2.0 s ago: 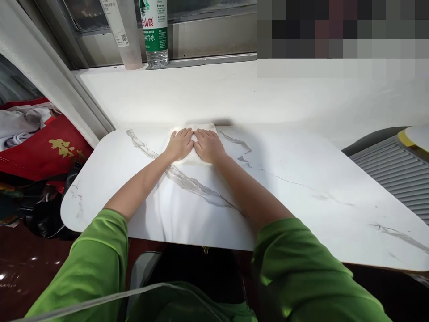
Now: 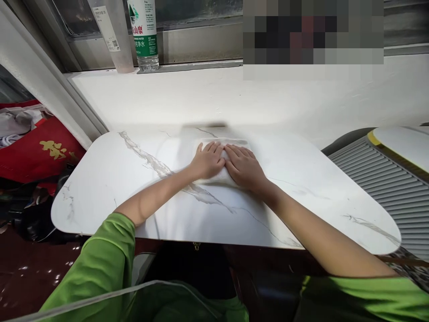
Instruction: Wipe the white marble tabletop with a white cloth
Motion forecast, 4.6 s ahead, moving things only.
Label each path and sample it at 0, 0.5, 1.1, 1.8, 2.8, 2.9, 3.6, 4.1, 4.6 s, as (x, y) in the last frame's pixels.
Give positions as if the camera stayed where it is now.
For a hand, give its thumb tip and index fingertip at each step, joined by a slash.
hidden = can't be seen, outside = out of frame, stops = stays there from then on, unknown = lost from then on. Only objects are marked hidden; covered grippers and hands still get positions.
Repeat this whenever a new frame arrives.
white folded cloth: (222, 162) (280, 214) (256, 158) (245, 157) (214, 153) (212, 147) (205, 172) (195, 188) (189, 143)
left hand: (222, 157)/(223, 146) (286, 214)/(276, 190) (258, 153)/(257, 141) (245, 151)/(245, 140) (211, 149)/(214, 139) (211, 142)/(214, 134) (205, 168)/(210, 155) (193, 182)/(198, 168) (186, 136)/(192, 130)
right hand: (226, 159)/(222, 147) (290, 212)/(273, 192) (263, 150)/(254, 143) (250, 149)/(243, 140) (217, 147)/(211, 141) (216, 140)/(210, 136) (209, 166)/(207, 153) (198, 183)/(195, 169) (190, 134)/(190, 130)

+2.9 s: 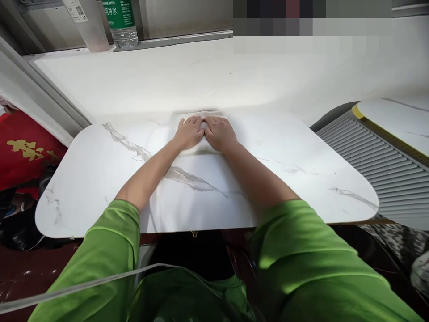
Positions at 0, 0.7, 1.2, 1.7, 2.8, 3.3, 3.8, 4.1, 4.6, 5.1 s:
white folded cloth: (203, 134) (198, 160) (189, 179) (180, 133) (159, 175) (156, 133) (141, 180) (108, 214) (88, 173) (117, 140)
left hand: (201, 129)/(204, 120) (197, 157)/(201, 143) (186, 172)/(190, 158) (176, 125)/(181, 118) (155, 167)/(158, 154) (153, 127)/(157, 120) (135, 176)/(140, 162) (103, 211)/(110, 190) (84, 166)/(92, 154) (112, 134)/(117, 127)
right hand: (207, 127)/(200, 122) (201, 154)/(198, 141) (191, 172)/(187, 159) (179, 123)/(179, 118) (163, 171)/(158, 156) (157, 129)/(155, 121) (139, 181)/(140, 163) (104, 217)/(108, 190) (86, 170)/(89, 155) (115, 135)/(115, 127)

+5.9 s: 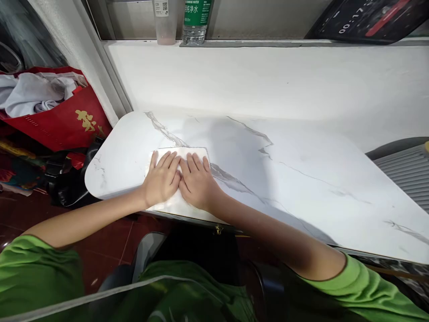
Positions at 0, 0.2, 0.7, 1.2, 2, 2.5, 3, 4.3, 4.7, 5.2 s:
white folded cloth: (179, 180) (179, 162) (189, 128) (201, 161) (217, 138) (221, 136) (245, 196) (263, 161) (311, 209) (310, 166)
left hand: (177, 173)/(183, 160) (177, 156)/(181, 146) (187, 121)/(192, 117) (199, 156)/(201, 144) (214, 132)/(219, 124) (218, 132)/(221, 121) (246, 197)/(250, 175) (265, 155)/(264, 140) (323, 206)/(312, 183) (317, 160)/(313, 146)
right hand: (179, 178)/(180, 161) (181, 160)/(179, 147) (193, 124)/(189, 118) (206, 158)/(201, 146) (220, 134)/(214, 125) (224, 134)/(219, 124) (253, 200)/(243, 177) (269, 159)/(259, 144) (322, 209)/(306, 193) (325, 162)/(310, 148)

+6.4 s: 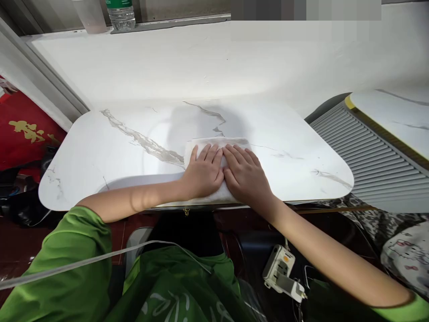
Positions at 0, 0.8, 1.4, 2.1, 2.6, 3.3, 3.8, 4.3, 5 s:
white folded cloth: (220, 170) (206, 120) (194, 167) (179, 123) (178, 128) (160, 160) (154, 121) (151, 139) (78, 183)
left hand: (221, 168)/(222, 150) (203, 112)/(206, 104) (195, 165)/(198, 150) (176, 117)/(181, 109) (175, 125)/(179, 115) (157, 156)/(161, 144) (151, 114)/(156, 108) (147, 135)/(153, 125) (74, 178)/(82, 164)
right hand: (226, 166)/(219, 148) (209, 111)/(203, 108) (197, 165)/(196, 148) (181, 116)/(177, 112) (179, 123)/(179, 115) (162, 157)/(161, 144) (155, 113)/(155, 109) (151, 136)/(153, 125) (74, 179)/(79, 161)

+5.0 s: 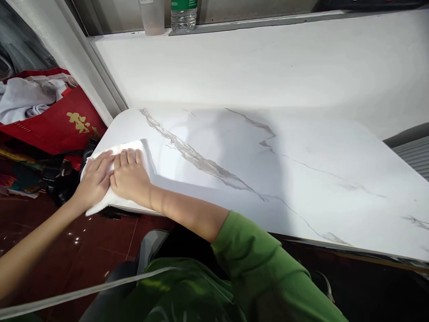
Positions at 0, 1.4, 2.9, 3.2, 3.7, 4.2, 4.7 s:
white folded cloth: (115, 175) (161, 167) (201, 164) (208, 186) (218, 149) (224, 125) (233, 142)
left hand: (112, 170)/(120, 157) (162, 165)/(163, 151) (200, 161)/(201, 147) (209, 185)/(210, 167) (216, 145)/(219, 134) (221, 119)/(224, 111) (230, 136)/(232, 127)
right hand: (113, 171)/(118, 154) (164, 165)/(162, 151) (206, 163)/(200, 149) (213, 187)/(205, 167) (224, 145)/(216, 138) (228, 117)/(221, 111) (235, 136)/(229, 126)

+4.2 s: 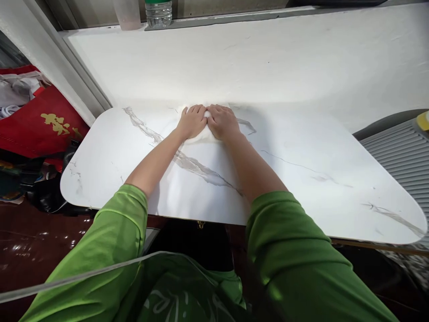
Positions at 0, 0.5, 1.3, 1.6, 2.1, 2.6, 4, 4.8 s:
white folded cloth: (206, 123) (214, 140) (231, 156) (232, 126) (234, 139) (298, 198) (269, 143) (248, 169)
left hand: (203, 118)/(206, 109) (210, 135)/(213, 125) (230, 151)/(234, 139) (230, 119)/(234, 110) (234, 132)/(236, 122) (309, 197)/(302, 175) (274, 136)/(275, 124) (249, 166)/(255, 151)
right hand: (210, 115)/(204, 110) (215, 134)/(210, 125) (237, 152)/(231, 139) (237, 118)/(229, 112) (240, 133)/(233, 122) (314, 199)/(301, 176) (277, 138)/(271, 123) (255, 168)/(247, 148)

